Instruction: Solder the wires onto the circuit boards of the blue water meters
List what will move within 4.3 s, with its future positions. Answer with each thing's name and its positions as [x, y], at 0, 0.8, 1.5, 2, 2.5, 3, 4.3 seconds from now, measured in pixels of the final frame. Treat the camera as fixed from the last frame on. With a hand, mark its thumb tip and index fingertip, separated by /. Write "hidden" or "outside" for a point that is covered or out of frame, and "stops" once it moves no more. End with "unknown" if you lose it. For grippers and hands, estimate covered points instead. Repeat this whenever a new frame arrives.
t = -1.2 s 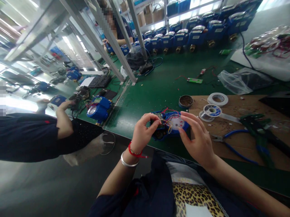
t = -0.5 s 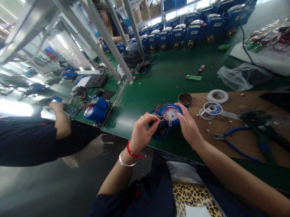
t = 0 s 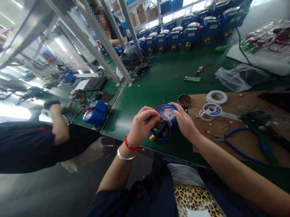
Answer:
black soldering iron: hidden hidden outside outside outside outside [264, 100]
right hand: [175, 111]/[170, 104] [175, 111]/[173, 103] outside outside outside [237, 103]/[242, 100] [240, 100]/[244, 95]

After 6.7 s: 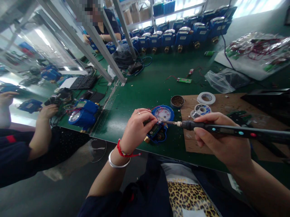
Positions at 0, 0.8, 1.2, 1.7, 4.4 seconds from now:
black soldering iron: [220, 130] [229, 128] [246, 124] [261, 119] hidden
right hand: [194, 129]/[195, 123] [205, 127]/[209, 120] [226, 122]/[232, 115] [253, 121]/[260, 113] [203, 125]/[200, 119]

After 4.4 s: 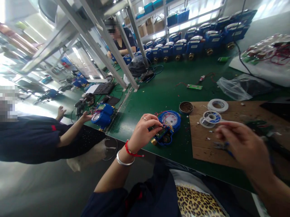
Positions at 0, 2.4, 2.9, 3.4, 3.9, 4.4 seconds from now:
blue water meter with exposed wires: [167, 127] hidden hidden [156, 121] [152, 122] [147, 123]

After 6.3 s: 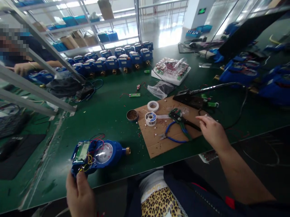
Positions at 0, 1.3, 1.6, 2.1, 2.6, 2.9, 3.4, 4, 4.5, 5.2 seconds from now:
blue water meter with exposed wires: [97, 154] [102, 156] [105, 154] [101, 157] [103, 154] [102, 154] [103, 154] [105, 152] [106, 150] [107, 150]
green lighter: [135, 95] [135, 95] [134, 96] [135, 92] [131, 138] [127, 152] [127, 152] [126, 154] [127, 154] [128, 152]
left hand: [84, 174]/[81, 166] [103, 176]/[85, 174] [106, 177]/[92, 175] [100, 182]/[75, 159] [113, 170]/[77, 163] [99, 166]/[93, 155] [101, 162]/[104, 159] [107, 161]/[110, 159] [108, 160]/[111, 158] [110, 158]/[113, 157]
right hand: [200, 121]/[194, 118] [146, 98]/[144, 98] [133, 99]/[133, 96] [133, 95]/[136, 95] [122, 144]/[124, 144] [118, 158]/[118, 157] [123, 149]/[117, 156] [120, 142]/[120, 162] [119, 146]/[123, 158] [120, 146]/[123, 157]

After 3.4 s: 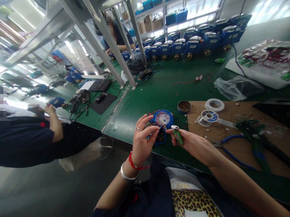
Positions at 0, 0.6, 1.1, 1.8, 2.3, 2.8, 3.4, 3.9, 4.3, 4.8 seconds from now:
left hand: [157, 131]/[160, 130] [160, 133]/[163, 133] stops
right hand: [179, 131]/[170, 134] [177, 123]/[172, 140] [171, 126]/[173, 139] [170, 127]/[172, 138] [169, 127]/[172, 137] [170, 128]/[171, 139] [170, 129]/[171, 140] [169, 128]/[171, 140] [169, 128]/[171, 140] [170, 126]/[171, 137]

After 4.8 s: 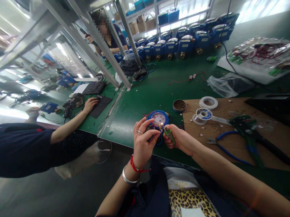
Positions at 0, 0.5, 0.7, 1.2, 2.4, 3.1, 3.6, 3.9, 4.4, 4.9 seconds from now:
green lighter: [170, 136] [170, 138] [170, 136] [170, 139] [189, 90] stops
left hand: [158, 133]/[160, 134] [158, 133]/[160, 133] [158, 133]/[160, 134] [158, 133]/[160, 134] [155, 129]/[157, 128] [153, 130]/[153, 129] [156, 130]/[156, 127] [154, 128]/[155, 128] stops
right hand: [165, 126]/[167, 138] [165, 127]/[167, 140] [165, 127]/[166, 139] [164, 128]/[166, 141] [161, 126]/[158, 125] [165, 124]/[157, 120] [161, 127]/[159, 126] stops

